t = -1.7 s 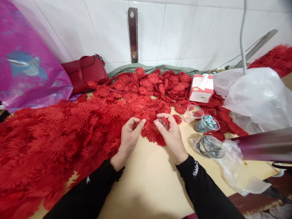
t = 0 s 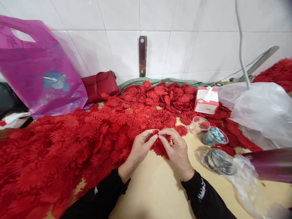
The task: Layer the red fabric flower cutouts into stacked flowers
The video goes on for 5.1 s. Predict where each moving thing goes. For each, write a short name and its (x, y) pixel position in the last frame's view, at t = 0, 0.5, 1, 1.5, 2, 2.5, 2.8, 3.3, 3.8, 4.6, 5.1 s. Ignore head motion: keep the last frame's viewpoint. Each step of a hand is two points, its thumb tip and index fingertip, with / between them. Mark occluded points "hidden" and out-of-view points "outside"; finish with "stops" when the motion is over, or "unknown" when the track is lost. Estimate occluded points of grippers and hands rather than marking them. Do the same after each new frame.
red fabric flower stack: (156, 133) (155, 133) (158, 134) (171, 125) (158, 130) (158, 132) (154, 132) (157, 129) (169, 131) hidden hidden
left hand: (158, 136)/(159, 133) (156, 132)/(150, 139) (158, 137)/(157, 137) (139, 126)/(138, 123) (157, 134)/(155, 136) (158, 136)/(155, 131) (158, 134)/(158, 132) (158, 133)/(152, 140) (140, 127)/(138, 127) (134, 125)/(132, 122) (149, 139)/(148, 133)
right hand: (161, 135)/(159, 134) (158, 137)/(157, 132) (161, 134)/(160, 136) (175, 127)/(174, 130) (161, 137)/(163, 128) (165, 132)/(165, 127) (178, 125)/(176, 124) (162, 134)/(162, 126) (171, 129)/(173, 130) (177, 133)/(172, 124) (150, 143)/(146, 140)

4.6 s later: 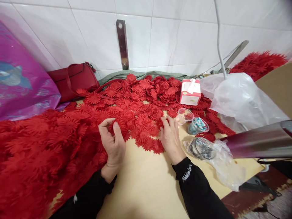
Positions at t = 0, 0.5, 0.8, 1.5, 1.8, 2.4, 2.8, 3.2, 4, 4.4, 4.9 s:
red fabric flower cutout: hidden hidden hidden hidden (153, 118) (153, 122) (143, 127) (143, 126) (190, 113) (182, 114) (181, 115)
left hand: (116, 123)/(114, 120) (134, 136)/(132, 131) (135, 130)/(134, 125) (112, 127)/(117, 123) (102, 124)/(96, 117) (141, 128)/(139, 117) (143, 126)/(142, 128) (144, 126)/(142, 129) stops
right hand: (164, 127)/(159, 118) (137, 140)/(133, 138) (145, 132)/(141, 128) (149, 123)/(150, 117) (155, 121)/(154, 119) (151, 121)/(149, 122) (143, 132)/(139, 118) (143, 131)/(140, 124) (190, 115)/(185, 112) (187, 117)/(182, 117) (186, 117)/(181, 119)

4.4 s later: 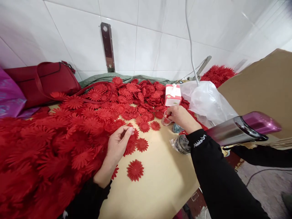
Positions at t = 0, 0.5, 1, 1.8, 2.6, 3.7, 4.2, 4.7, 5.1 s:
red fabric flower cutout: (167, 116) (166, 117) (173, 106) (144, 124) (148, 127) (140, 127) (149, 118) stops
left hand: (132, 128)/(133, 132) (132, 129)/(133, 133) (136, 132)/(137, 132) (134, 131)/(134, 125) (137, 129)/(136, 128) unknown
right hand: (171, 117)/(168, 118) (171, 117)/(167, 120) (177, 109)/(174, 108) (151, 125)/(147, 126) (148, 127)/(150, 124) (136, 130)/(137, 125) (155, 116)/(156, 121) (153, 117)/(155, 122) (153, 119)/(152, 120)

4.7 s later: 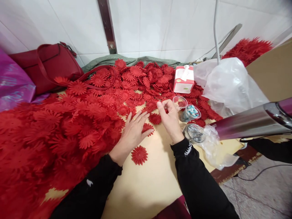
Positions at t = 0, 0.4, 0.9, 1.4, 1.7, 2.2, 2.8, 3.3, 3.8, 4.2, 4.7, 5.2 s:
red fabric flower stack: (139, 155) (139, 155) (139, 155) (139, 155) (139, 155) (139, 155) (139, 155) (142, 136) (144, 118) (139, 111) (139, 113) (140, 114)
heap of red fabric flowers: (50, 146) (50, 146) (50, 146) (50, 146) outside outside outside (17, 158) stops
left hand: (152, 129)/(152, 115) (129, 115)/(133, 115) (125, 113)/(123, 108) (142, 124)/(140, 115) (118, 116)/(115, 110) (61, 106)/(54, 95) (106, 121)/(103, 106) (156, 161)/(152, 159) (144, 120)/(144, 116) (138, 114)/(135, 114) (139, 115)/(136, 112) (138, 115)/(137, 110)
right hand: (159, 103)/(161, 109) (159, 105)/(158, 106) (157, 105)/(157, 110) (158, 105)/(155, 105) (156, 106)/(153, 109) (156, 107)/(154, 112) (157, 105)/(158, 115) (162, 103)/(156, 109) (149, 107)/(149, 112) (141, 115)/(141, 106) (142, 114)/(139, 109) (150, 108)/(147, 111)

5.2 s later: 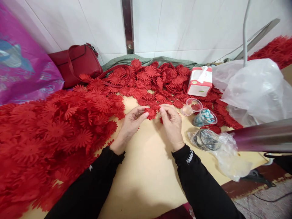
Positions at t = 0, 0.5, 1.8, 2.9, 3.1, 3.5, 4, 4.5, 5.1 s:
red fabric flower stack: (151, 113) hidden (144, 108) (151, 109) (152, 110) (151, 112) (153, 114) (145, 108) (153, 112)
left hand: (150, 114)/(149, 109) (155, 119)/(155, 112) (141, 112)/(144, 110) unknown
right hand: (162, 108)/(159, 111) (151, 117)/(144, 104) (163, 107)/(164, 111) (146, 120)/(140, 106) (154, 112)/(159, 105) (153, 114)/(160, 108) (158, 111)/(157, 115) (167, 107)/(170, 108) (154, 113)/(159, 109)

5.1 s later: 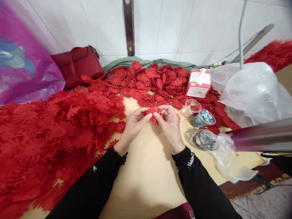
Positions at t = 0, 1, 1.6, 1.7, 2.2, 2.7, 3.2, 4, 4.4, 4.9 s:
red fabric flower stack: (153, 113) (149, 111) (149, 110) (149, 110) (146, 109) (149, 113) (150, 111) (140, 107) (140, 107) (149, 105)
left hand: (152, 115)/(151, 112) (152, 116)/(151, 108) (150, 112)/(149, 114) (150, 112)/(149, 114) (147, 110)/(146, 112) (149, 113)/(147, 111) (152, 114)/(152, 113) (140, 106)/(138, 109) (142, 108)/(139, 109) (146, 110)/(144, 109)
right hand: (154, 113)/(159, 109) (151, 112)/(150, 105) (151, 114)/(156, 107) (151, 114)/(154, 107) (166, 107)/(164, 109) (149, 115)/(151, 104) (154, 112)/(156, 110) (164, 108)/(168, 106) (165, 106)/(169, 103) (160, 109)/(155, 103)

